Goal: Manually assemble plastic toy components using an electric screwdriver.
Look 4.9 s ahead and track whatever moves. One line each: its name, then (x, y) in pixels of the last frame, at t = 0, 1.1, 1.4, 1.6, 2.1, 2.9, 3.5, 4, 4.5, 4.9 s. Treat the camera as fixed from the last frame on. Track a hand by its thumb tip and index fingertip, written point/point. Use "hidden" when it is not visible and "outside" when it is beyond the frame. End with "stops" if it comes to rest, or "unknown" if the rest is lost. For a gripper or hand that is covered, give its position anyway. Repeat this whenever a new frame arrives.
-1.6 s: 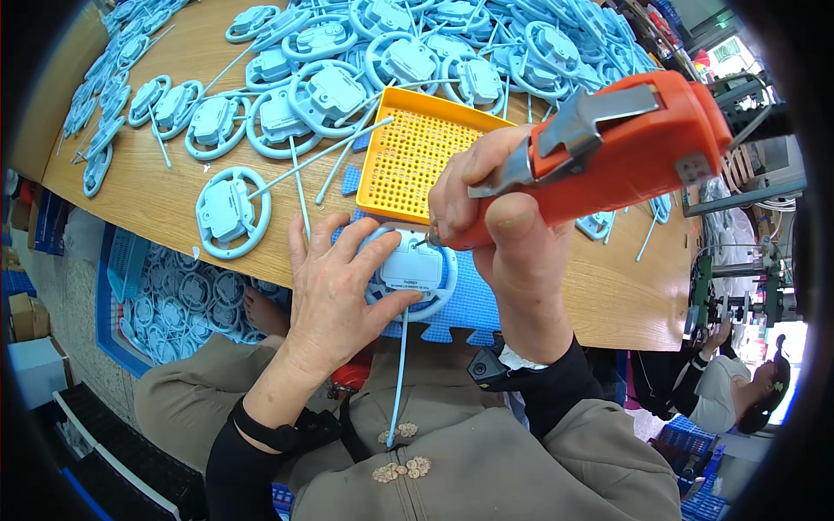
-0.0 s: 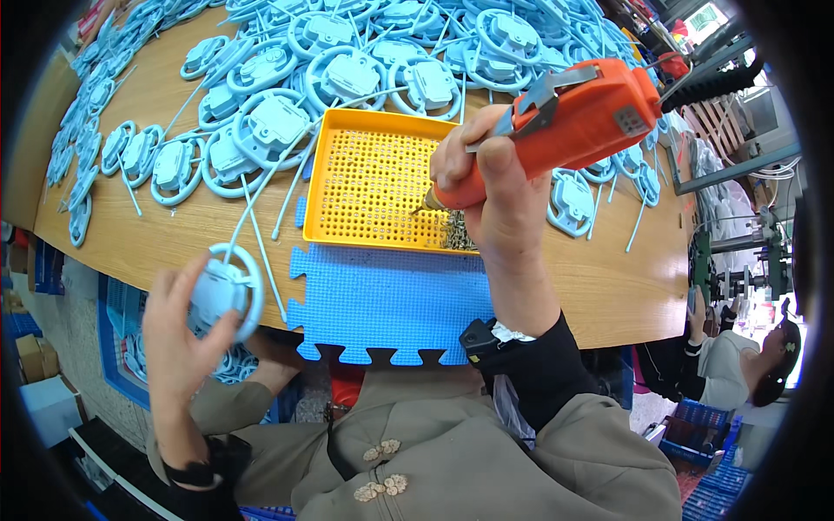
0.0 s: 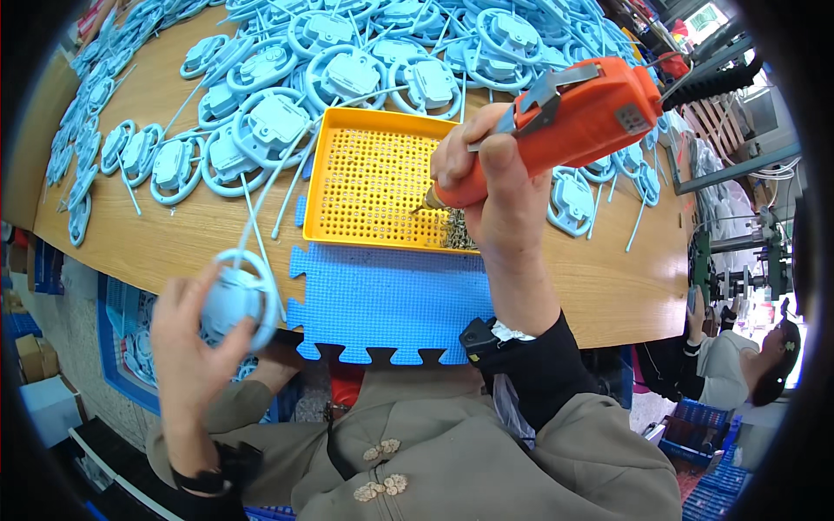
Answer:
orange electric screwdriver: (554, 130) (598, 310) (541, 237) (595, 279) (617, 241) (645, 206) (629, 174) (567, 129) (581, 130) (571, 123)
light blue toy steering wheel: (237, 301) (380, 330) (368, 339) (352, 367) hidden hidden hidden hidden hidden hidden
light blue toy steering wheel: (223, 102) (223, 102) (223, 102) (223, 102) (223, 102) (223, 102) (221, 57) (309, 321) (350, 307) (350, 307)
light blue toy steering wheel: (263, 64) (263, 64) (263, 64) (263, 64) (263, 64) (263, 64) (263, 64) (263, 64) (263, 64) (228, 53)
light blue toy steering wheel: (117, 147) (117, 147) (117, 147) (117, 147) (117, 147) (177, 131) (160, 141) stops
left hand: (236, 324)/(217, 264) (395, 333)/(374, 282) (391, 328)/(390, 267) (369, 329)/(357, 268) (151, 235)/(118, 203) (190, 138)/(172, 119) (188, 85)/(187, 91) (245, 342)/(236, 340) (215, 120)/(233, 74) (172, 63)/(200, 28)
right hand: (494, 144)/(467, 133) (458, 391)/(450, 291) (429, 316)/(441, 273) (528, 343)/(490, 273) (598, 304)/(546, 224) (636, 255)/(576, 182) (589, 215)/(538, 161) (520, 146)/(487, 119) (549, 153)/(507, 120) (514, 139)/(482, 117)

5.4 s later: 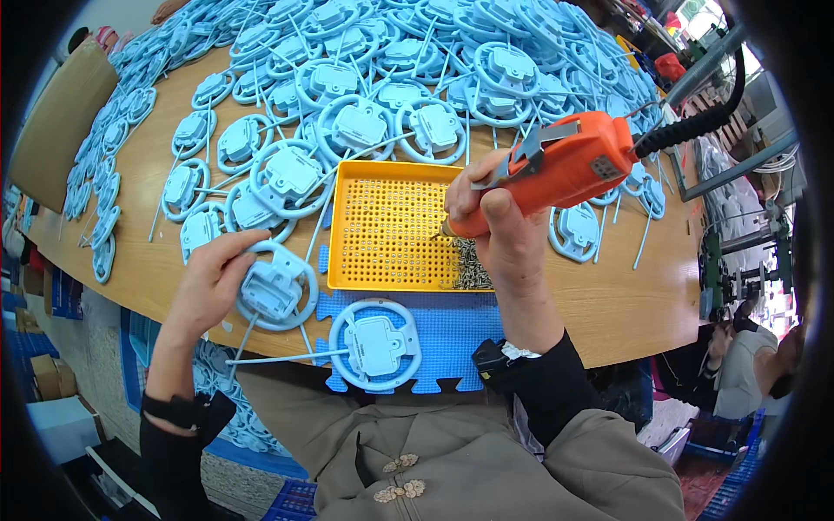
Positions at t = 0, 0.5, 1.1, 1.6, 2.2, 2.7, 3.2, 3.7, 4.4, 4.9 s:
orange electric screwdriver: (547, 172) (554, 315) (535, 329) (508, 274) (547, 208) (575, 229) (561, 217) (558, 212) (562, 186) (541, 178)
light blue toy steering wheel: (275, 287) (274, 298) (274, 298) (274, 298) (288, 284) (116, 242) (139, 170) stops
light blue toy steering wheel: (193, 133) (193, 133) (193, 133) (193, 133) (193, 133) (193, 133) (201, 123) (193, 110) (220, 296) (215, 292)
light blue toy steering wheel: (212, 89) (212, 89) (212, 89) (212, 89) (212, 89) (212, 89) (212, 89) (224, 86) (296, 234) (294, 244)
left hand: (249, 261)/(265, 237) (402, 366)/(366, 315) (409, 357)/(371, 315) (409, 356)/(374, 315) (307, 307)/(255, 267) (133, 242)/(109, 241) (212, 131)/(189, 111) (214, 119)/(205, 109) (242, 322)/(233, 296) (302, 284)/(272, 230)
right hand: (493, 195)/(478, 172) (555, 390)/(460, 282) (436, 398)/(426, 312) (396, 362)/(404, 304) (509, 244)/(481, 196) (551, 275)/(516, 210) (523, 263)/(499, 206) (519, 249)/(498, 192) (503, 206)/(487, 169) (482, 199)/(466, 174)

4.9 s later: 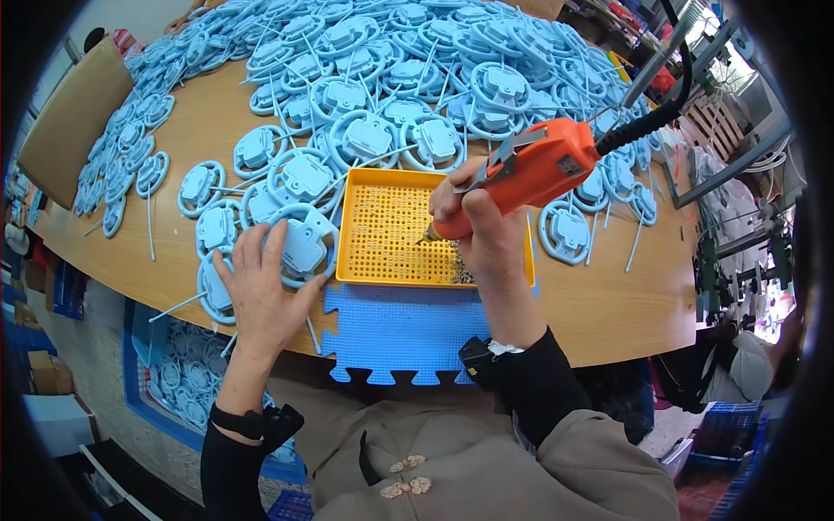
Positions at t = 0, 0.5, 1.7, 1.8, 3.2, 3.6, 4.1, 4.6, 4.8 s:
orange electric screwdriver: (521, 176) (508, 174) (461, 235) (479, 235) (535, 192) (492, 264) (468, 249) (510, 190) (500, 184)
light blue toy steering wheel: (225, 285) (225, 285) (225, 285) (225, 285) (383, 327) (380, 330) (375, 333) hidden hidden
light blue toy steering wheel: (301, 245) (341, 332) (370, 335) (361, 344) hidden hidden hidden hidden hidden
left hand: (308, 282)/(282, 229) (337, 355)/(316, 301) (373, 365)/(351, 315) (366, 373)/(344, 323) (395, 350)/(366, 305) unknown
right hand: (468, 193)/(456, 176) (455, 191)/(450, 180) (419, 302)/(400, 262) (445, 294)/(410, 258) (494, 213)/(468, 190) (434, 329)/(415, 267) (400, 324)/(393, 269) (463, 214)/(450, 191) (446, 202)/(442, 190)

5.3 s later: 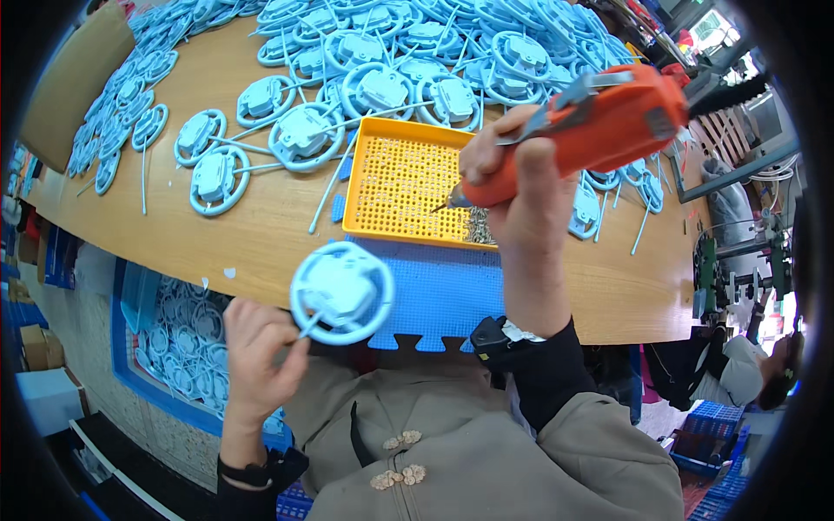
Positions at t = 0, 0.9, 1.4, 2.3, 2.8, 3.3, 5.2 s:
orange electric screwdriver: (580, 134) (498, 152) (594, 194) (555, 180) (589, 157) (544, 133) (418, 149)
light blue toy steering wheel: (199, 135) (199, 135) (199, 135) (199, 135) (184, 180) (301, 247) (371, 300)
light blue toy steering wheel: (341, 292) (373, 276) (222, 356) hidden hidden hidden hidden
light blue toy steering wheel: (219, 178) (219, 178) (219, 178) (172, 193) (167, 222) (228, 265) (205, 276)
left hand: (305, 342)/(293, 341) (393, 298)/(363, 244) (258, 365)/(215, 315) (217, 191)/(220, 175) (161, 228)/(161, 210) (259, 309)/(262, 305) (384, 308)/(369, 265)
right hand: (541, 144)/(500, 120) (368, 245)/(396, 198) (576, 242)/(528, 189) (526, 220)/(493, 178) (552, 188)/(507, 151) (488, 139)/(477, 127) (331, 252)/(350, 229)

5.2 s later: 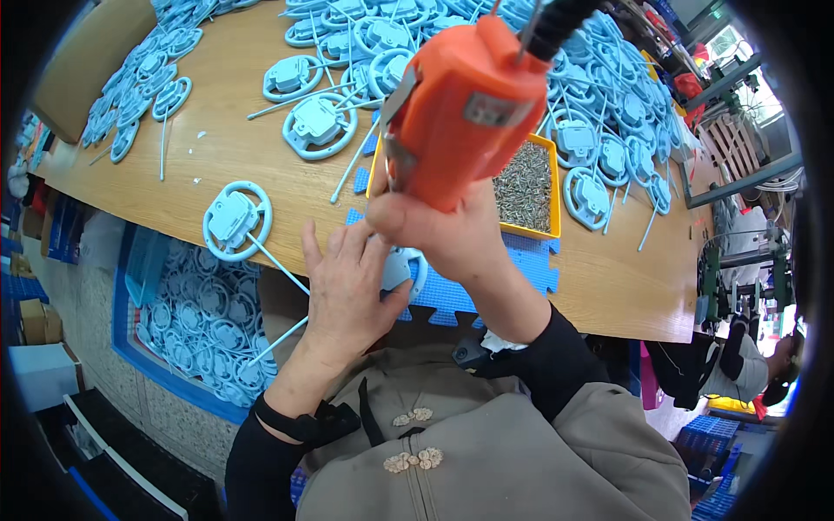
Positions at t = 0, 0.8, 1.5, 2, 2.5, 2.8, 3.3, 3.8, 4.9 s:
orange electric screwdriver: (456, 117) (552, 110) (598, 129) (532, 129) (519, 117) (550, 129) (585, 190) (551, 148) (522, 118)
light blue toy steering wheel: (237, 220) (240, 213) (406, 255) (403, 253) (399, 244) (398, 243) (375, 260) (395, 261) (405, 249)
left hand: (401, 282)/(391, 236) (245, 231)/(217, 195) (413, 284)/(400, 218) (419, 279)/(406, 224) (418, 278)/(406, 222) (416, 271)/(405, 226) (415, 279)/(415, 269) (405, 269)/(395, 226) (409, 242)/(401, 237)
right hand: (368, 205)/(386, 186) (508, 110)/(492, 110) (577, 150)/(512, 123) (444, 178)/(435, 157) (437, 171)/(428, 146) (533, 165)/(466, 140) (671, 239)/(537, 167) (501, 192)/(457, 156) (444, 178)/(437, 152)

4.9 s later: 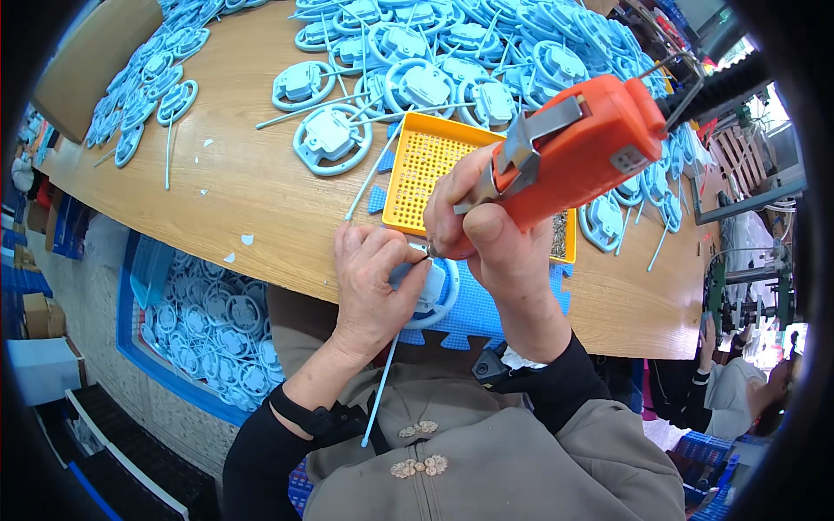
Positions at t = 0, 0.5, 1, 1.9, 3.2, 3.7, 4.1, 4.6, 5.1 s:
orange electric screwdriver: (554, 159) (518, 149) (652, 271) (697, 237) (672, 217) (607, 144) (597, 139) (603, 136) (611, 225)
light blue toy steering wheel: hidden hidden hidden hidden (335, 69) (380, 255) (414, 292) (429, 285) (433, 282)
left hand: (423, 265)/(415, 261) (439, 289)/(425, 246) (270, 369)/(239, 340) (201, 110)/(180, 108) (352, 90)/(334, 53) (387, 299)/(390, 188) (436, 332)/(410, 257) (440, 317)/(416, 256) (443, 308)/(420, 252)
right hand: (471, 228)/(459, 186) (434, 188)/(445, 169) (613, 304)/(607, 250) (685, 270)/(656, 221) (670, 247)/(636, 198) (545, 164)/(543, 135) (549, 138)/(536, 126) (560, 135)/(544, 126) (552, 271)/(523, 217)

